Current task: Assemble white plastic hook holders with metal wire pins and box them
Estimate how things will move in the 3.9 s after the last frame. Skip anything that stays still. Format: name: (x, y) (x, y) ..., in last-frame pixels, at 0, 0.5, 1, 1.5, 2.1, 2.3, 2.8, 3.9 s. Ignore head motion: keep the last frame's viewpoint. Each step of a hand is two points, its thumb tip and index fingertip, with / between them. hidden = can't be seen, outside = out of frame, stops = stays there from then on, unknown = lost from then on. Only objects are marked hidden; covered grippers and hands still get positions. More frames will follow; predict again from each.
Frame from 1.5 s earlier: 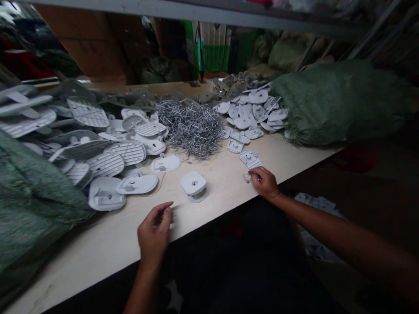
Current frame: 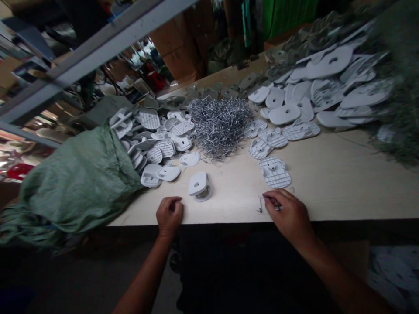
bent metal wire spring: (263, 204) (236, 211) (209, 217) (199, 210) (200, 205) (199, 205) (197, 203) (197, 198)
left hand: (179, 201)/(181, 199) (212, 220)/(212, 204) (206, 223)/(208, 223) (196, 213)/(199, 216) (198, 209)/(199, 209) (196, 208)/(193, 199) (193, 204)/(188, 184) (192, 197)/(195, 184)
right hand: (268, 198)/(263, 198) (234, 209)/(237, 197) (208, 217)/(212, 206) (200, 210)/(206, 205) (199, 207)/(206, 202) (199, 204)/(207, 200) (198, 199)/(206, 196) (196, 193)/(207, 186)

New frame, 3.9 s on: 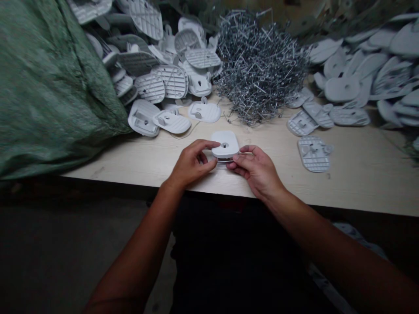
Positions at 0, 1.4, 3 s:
left hand: (214, 161)/(219, 146) (216, 159)/(220, 149) (219, 160)/(211, 149)
right hand: (232, 157)/(242, 152) (240, 156)/(237, 142) outside

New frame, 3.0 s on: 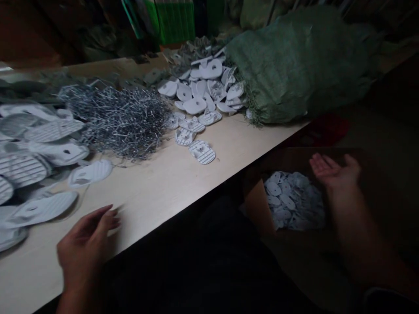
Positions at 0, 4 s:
left hand: (117, 213)/(109, 207) (216, 220)/(207, 184)

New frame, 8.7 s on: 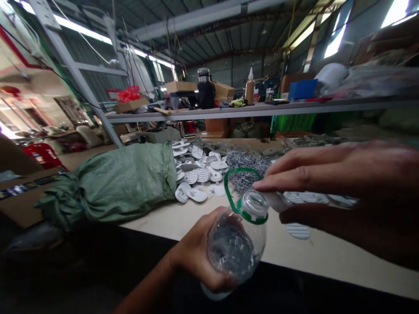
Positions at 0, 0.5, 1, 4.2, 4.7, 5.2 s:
clear water bottle with green handle: (234, 246) (233, 259) (231, 270) hidden hidden hidden
white bottle cap: (275, 200) (270, 215) (267, 226) hidden hidden hidden
left hand: (233, 292)/(237, 230) (218, 307)/(240, 247) outside/(242, 266) (228, 226)/(222, 222) unknown

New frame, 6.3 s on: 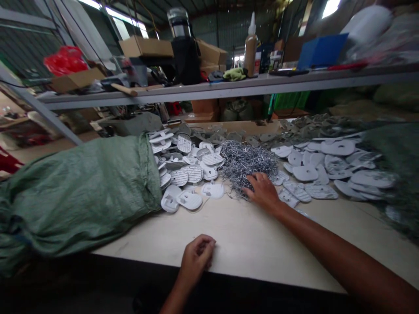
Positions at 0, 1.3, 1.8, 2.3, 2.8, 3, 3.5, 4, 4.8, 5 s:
small metal wire spring: hidden hidden hidden (261, 175) (273, 191) (270, 191) (263, 193) (256, 194) (247, 233) (246, 236)
green woven sack: (82, 194) (82, 194) (82, 194) (82, 194) (82, 194) (82, 194) (82, 194) (82, 194) (77, 191) (69, 193)
left hand: (217, 240)/(214, 247) (218, 241)/(217, 247) (218, 242)/(217, 246) (217, 241)/(216, 245) (217, 241)/(216, 246) (218, 241)/(216, 247) (216, 241)/(215, 247) (172, 215)/(175, 215) (153, 187)/(151, 187) (135, 187)/(135, 188)
right hand: (248, 185)/(249, 179) (257, 170)/(260, 172) (256, 171)/(259, 172) (257, 170)/(260, 170) (263, 190)/(268, 185) (252, 193)/(256, 190) (251, 185)/(254, 187) (250, 196)/(251, 189) (243, 234)/(239, 225) (241, 235)/(238, 228)

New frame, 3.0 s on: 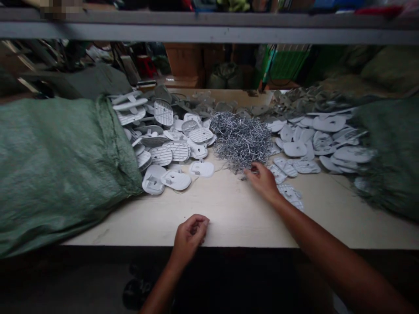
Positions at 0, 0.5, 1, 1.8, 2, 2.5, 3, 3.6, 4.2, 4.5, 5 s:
small metal wire spring: (263, 170) (255, 171) (248, 173) (239, 211) (237, 214) (239, 216) (247, 217) (251, 219) (246, 221) (229, 223) (226, 212)
green woven sack: (62, 172) (62, 172) (62, 172) outside outside outside outside outside stops
white ribbed plastic plate: (154, 180) (154, 180) (154, 180) (154, 180) (154, 180) (154, 180) (154, 180) (154, 180) (163, 191) (162, 195) (190, 217)
left hand: (210, 222)/(208, 226) (208, 223)/(206, 227) (155, 201)/(159, 199) (127, 170)/(123, 170) (100, 171)/(100, 173) (67, 194)/(63, 196) (44, 197)/(37, 199) (149, 190)/(146, 176) (159, 187)/(161, 185) (157, 195)/(160, 188) (188, 211)/(189, 205)
right hand: (244, 172)/(247, 168) (243, 164)/(245, 166) (242, 175)/(242, 168) (234, 213)/(231, 204) (233, 213)/(229, 206) (234, 215)/(230, 210) (242, 217)/(236, 212) (247, 221)/(242, 215) (237, 221)/(233, 216) (221, 224)/(216, 218) (217, 215)/(213, 208)

